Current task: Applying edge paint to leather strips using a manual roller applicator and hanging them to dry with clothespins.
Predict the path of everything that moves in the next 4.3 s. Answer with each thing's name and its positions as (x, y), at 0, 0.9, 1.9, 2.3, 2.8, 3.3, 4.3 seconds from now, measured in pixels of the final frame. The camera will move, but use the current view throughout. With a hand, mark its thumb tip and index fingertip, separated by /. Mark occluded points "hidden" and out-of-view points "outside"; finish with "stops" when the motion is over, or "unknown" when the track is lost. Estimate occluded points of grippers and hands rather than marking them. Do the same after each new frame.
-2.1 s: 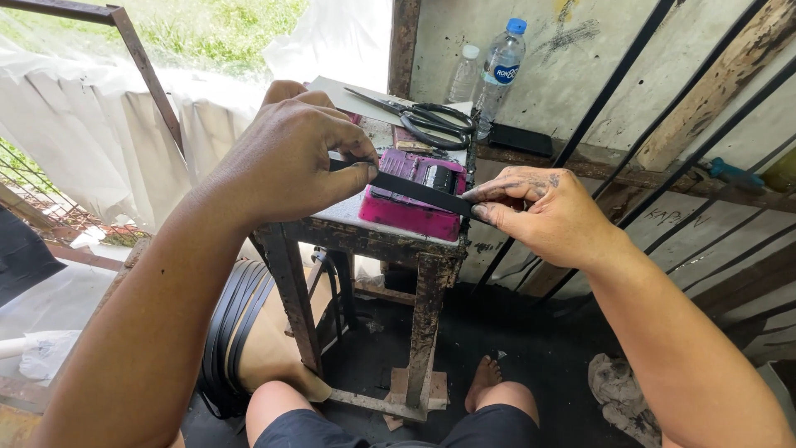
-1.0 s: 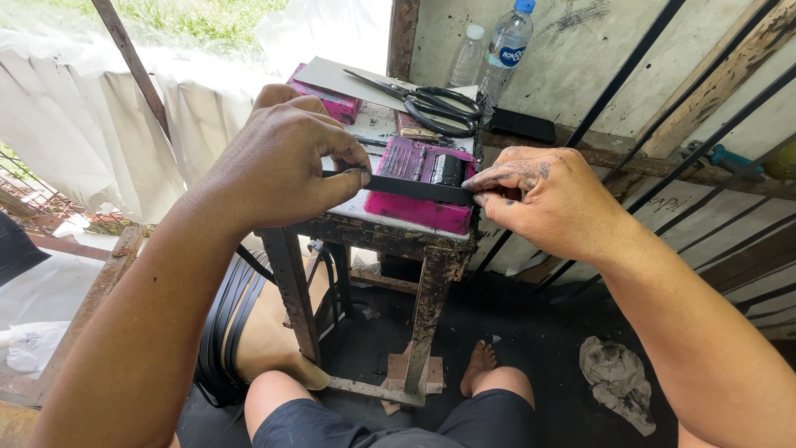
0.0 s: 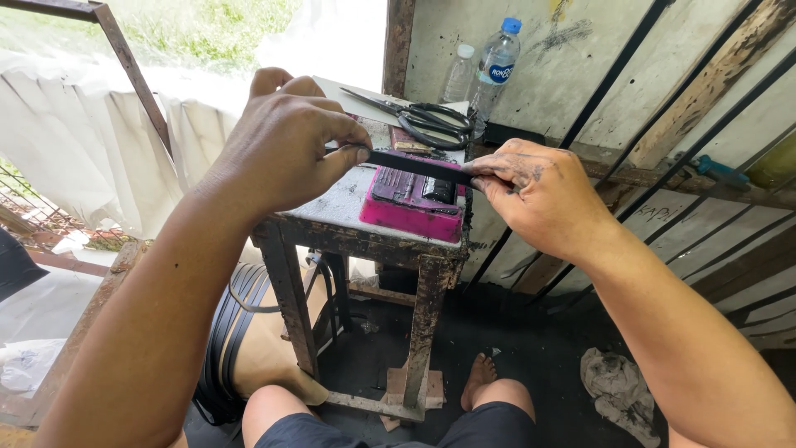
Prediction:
black leather strip: (404, 163) (389, 166) (479, 190) (496, 195) (493, 201) (429, 201) (379, 175)
left hand: (368, 153)/(370, 146) (354, 158)/(354, 146) (450, 187)/(447, 176) (469, 188)/(468, 179) (475, 196)/(474, 184) (358, 205)/(360, 210) (302, 165)/(301, 151)
right hand: (485, 180)/(466, 169) (465, 184)/(446, 173) (559, 201)/(538, 195) (581, 207)/(550, 200) (527, 195)/(505, 194) (523, 199)/(501, 197) (495, 194)/(476, 187)

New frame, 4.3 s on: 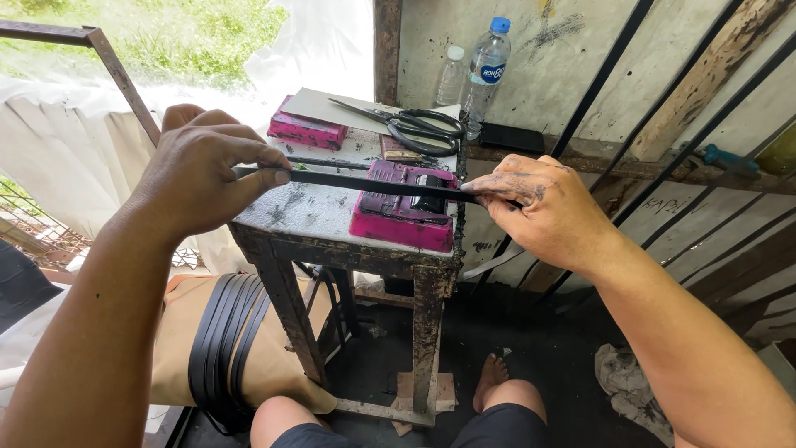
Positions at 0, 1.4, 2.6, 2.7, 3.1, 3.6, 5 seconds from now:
black leather strip: (367, 184) (494, 206) (509, 212) (502, 211) (427, 188) (392, 183) (508, 207)
left hand: (289, 178)/(288, 164) (424, 196)/(420, 187) (495, 201)/(491, 193) (486, 196)/(487, 191) (349, 183)/(352, 168) (324, 174)/(319, 161) (443, 196)/(435, 189)
right hand: (486, 198)/(466, 191) (612, 223)/(598, 220) (533, 202)/(518, 200) (520, 209)/(510, 207) (501, 198)/(487, 195) (470, 190)/(455, 191) (581, 217)/(567, 211)

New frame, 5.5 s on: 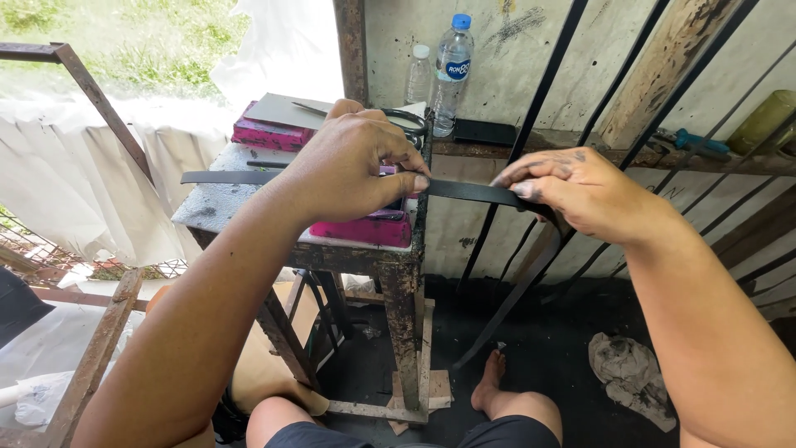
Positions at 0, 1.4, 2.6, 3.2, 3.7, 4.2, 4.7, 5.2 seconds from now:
black leather strip: (479, 193) (387, 186) (483, 198) (489, 194) (448, 191) (398, 182) (405, 188) (459, 195)
left hand: (431, 182)/(427, 176) (309, 182)/(306, 171) (411, 185)/(412, 178) (447, 183)/(437, 173) (366, 181)/(372, 173) (268, 173)/(267, 167) (291, 179)/(291, 166) (346, 185)/(342, 175)
right hand: (524, 185)/(494, 188) (439, 187)/(421, 184) (534, 204)/(518, 199) (502, 186)/(483, 188) (480, 189)/(461, 188) (452, 188)/(436, 178) (466, 190)/(450, 183) (520, 198)/(503, 193)

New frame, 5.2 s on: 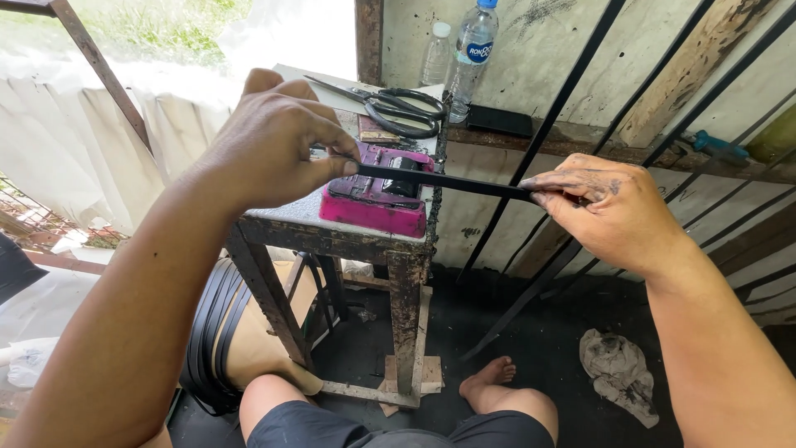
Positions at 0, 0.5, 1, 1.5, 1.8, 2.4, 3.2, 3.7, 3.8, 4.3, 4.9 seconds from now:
black leather strip: (479, 187) (520, 194) (555, 195) (506, 189) (476, 178) (442, 178) (511, 187) (538, 190) (548, 191) (620, 200) (650, 220)
left hand: (361, 168)/(357, 158) (404, 175)/(399, 164) (438, 159)/(432, 152) (421, 163)/(415, 156) (359, 148)/(359, 143) (326, 156)/(328, 149) (404, 171)/(401, 163) (433, 176)/(430, 164) (440, 179)/(433, 165) (467, 171)/(461, 178) (492, 160)/(493, 162)
right hand: (542, 194)/(524, 187) (574, 204)/(564, 198) (587, 186)/(557, 189) (537, 191)/(519, 186) (518, 186)/(499, 180) (491, 184)/(478, 175) (571, 195)/(559, 186) (600, 198)/(587, 189) (605, 200)/(595, 192) (651, 203)/(636, 196) (657, 188)/(649, 179)

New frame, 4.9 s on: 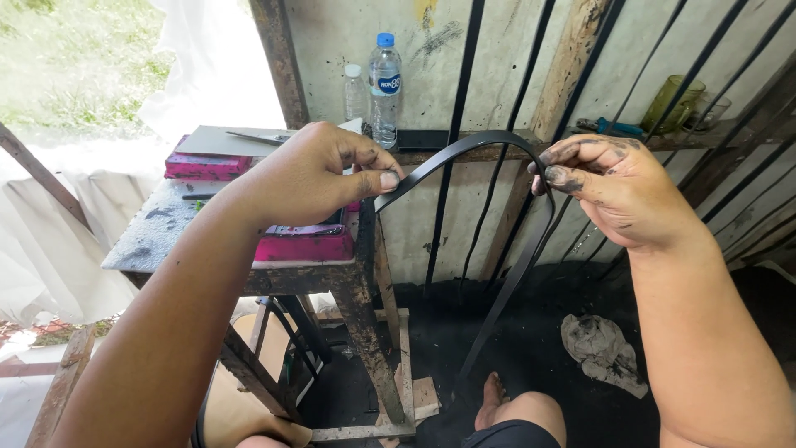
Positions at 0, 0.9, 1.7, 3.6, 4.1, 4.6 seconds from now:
black leather strip: (545, 205) (546, 246) (661, 213) outside outside outside
left hand: (397, 180)/(403, 181) (432, 186)/(424, 191) (619, 107)/(603, 108) unknown
right hand: (551, 176)/(543, 171) (549, 211)/(543, 198) (627, 211)/(614, 208) outside outside outside

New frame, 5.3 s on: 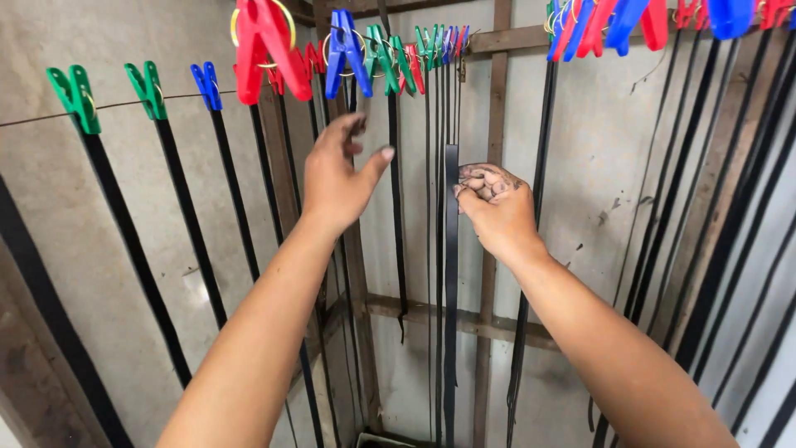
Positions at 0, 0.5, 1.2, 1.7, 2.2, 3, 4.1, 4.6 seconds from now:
black leather strip: (451, 292) (458, 263) (471, 259) (472, 260) (465, 256) (446, 259) hidden hidden
red clothespin: (414, 67) (414, 67) (424, 70) (431, 75) (433, 78) (421, 56) hidden hidden
left hand: (388, 154)/(359, 117) (425, 91)/(390, 87) (343, 1)/(347, 37) (406, 42)/(393, 66) (417, 56)/(418, 58) (382, 80)/(400, 26) (335, 376)/(344, 348) unknown
right hand: (460, 188)/(459, 178) (464, 168)/(463, 157) (474, 130)/(459, 112) (467, 125)/(450, 97) (469, 124)/(450, 95) (442, 126)/(427, 97) (455, 330)/(441, 337) outside

